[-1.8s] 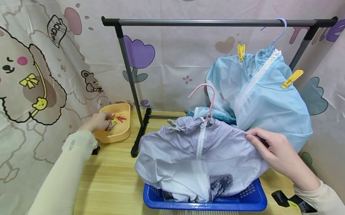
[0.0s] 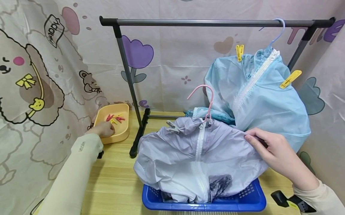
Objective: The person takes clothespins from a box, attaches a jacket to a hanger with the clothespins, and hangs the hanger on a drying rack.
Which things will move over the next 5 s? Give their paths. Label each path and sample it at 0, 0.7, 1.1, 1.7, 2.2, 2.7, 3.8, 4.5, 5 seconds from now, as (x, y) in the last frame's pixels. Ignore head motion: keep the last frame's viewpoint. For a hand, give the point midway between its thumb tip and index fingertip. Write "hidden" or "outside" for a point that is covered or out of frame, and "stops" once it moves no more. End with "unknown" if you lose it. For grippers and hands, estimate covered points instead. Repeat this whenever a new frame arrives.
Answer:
pink hanger: (209, 113) (208, 114) (208, 114) (206, 115) (206, 112) (205, 111) (203, 110) stops
gray clothespin: hidden hidden hidden hidden hidden (118, 118) (128, 116) (145, 117) (170, 122)
left hand: (108, 133) (111, 134) (110, 132) (111, 134) (113, 128) (113, 123) (124, 116) (141, 118) (164, 121)

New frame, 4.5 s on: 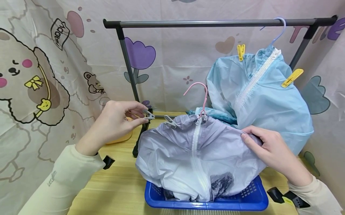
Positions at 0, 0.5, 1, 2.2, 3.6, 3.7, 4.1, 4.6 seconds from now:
pink hanger: (203, 110) (203, 110) (203, 110) (203, 102) (201, 102) (201, 103) (200, 105) (199, 107)
gray clothespin: (148, 116) (172, 121) (194, 122) (217, 125) (228, 127) (228, 127) (230, 128) (231, 128)
gray clothespin: (171, 122) (173, 124) hidden (165, 120) (165, 125) stops
left hand: (143, 117) (166, 120) (190, 124) (214, 130) (218, 129) (218, 130) (221, 132) (234, 128)

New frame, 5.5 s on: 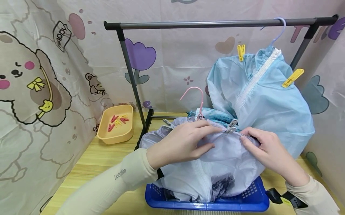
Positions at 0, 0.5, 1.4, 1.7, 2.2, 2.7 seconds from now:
lavender and white jacket: (199, 161) (201, 159) (208, 143) (210, 133) (210, 119) (214, 108)
pink hanger: (201, 112) (204, 110) (222, 85) (231, 69) (241, 47) (249, 33)
gray clothespin: (231, 126) (234, 124) (254, 104) (263, 94) (272, 78) (279, 70)
gray clothespin: (168, 124) (172, 122) (181, 95) (186, 77) (190, 53) (192, 35)
left hand: (216, 139) (204, 148) (172, 144) (162, 134) (190, 150) (215, 159)
right hand: (239, 140) (242, 137) (260, 120) (268, 111) (273, 97) (276, 93)

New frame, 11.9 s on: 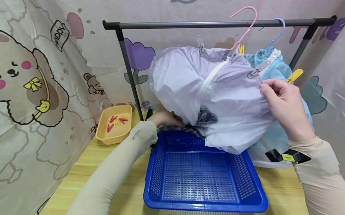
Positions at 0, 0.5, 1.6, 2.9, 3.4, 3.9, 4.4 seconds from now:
blue plastic basket: (203, 174) (203, 174) (203, 174) (187, 178) (177, 180) (168, 176) (166, 176)
left hand: (181, 116) (184, 123) (155, 134) (143, 145) (134, 148) (126, 146) (124, 143)

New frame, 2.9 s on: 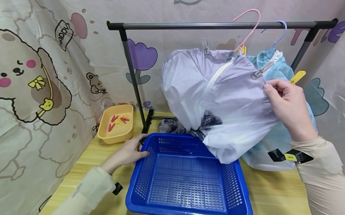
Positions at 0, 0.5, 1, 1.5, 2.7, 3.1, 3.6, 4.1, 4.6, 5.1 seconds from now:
pink hanger: (241, 45) (242, 43) (243, 42) (243, 42) (241, 43) (239, 41) (235, 40) (235, 38) (232, 39) (228, 46)
gray clothespin: (263, 70) (263, 69) (263, 68) (264, 67) (262, 68) (261, 67) (257, 65) (258, 62) (256, 60) (252, 65)
gray clothespin: (206, 48) (206, 47) (206, 46) (207, 45) (205, 47) (203, 46) (200, 46) (201, 45) (199, 48) (198, 56)
blue plastic basket: (188, 177) (178, 180) (169, 176) stops
left hand: (145, 145) (135, 148) (128, 146) (126, 142) (207, 137) (215, 131) (220, 144) (193, 122) (176, 103) (174, 110)
right hand: (264, 86) (264, 85) (265, 84) (266, 83) (264, 85) (263, 84) (261, 81) (264, 75) (261, 72) (258, 76)

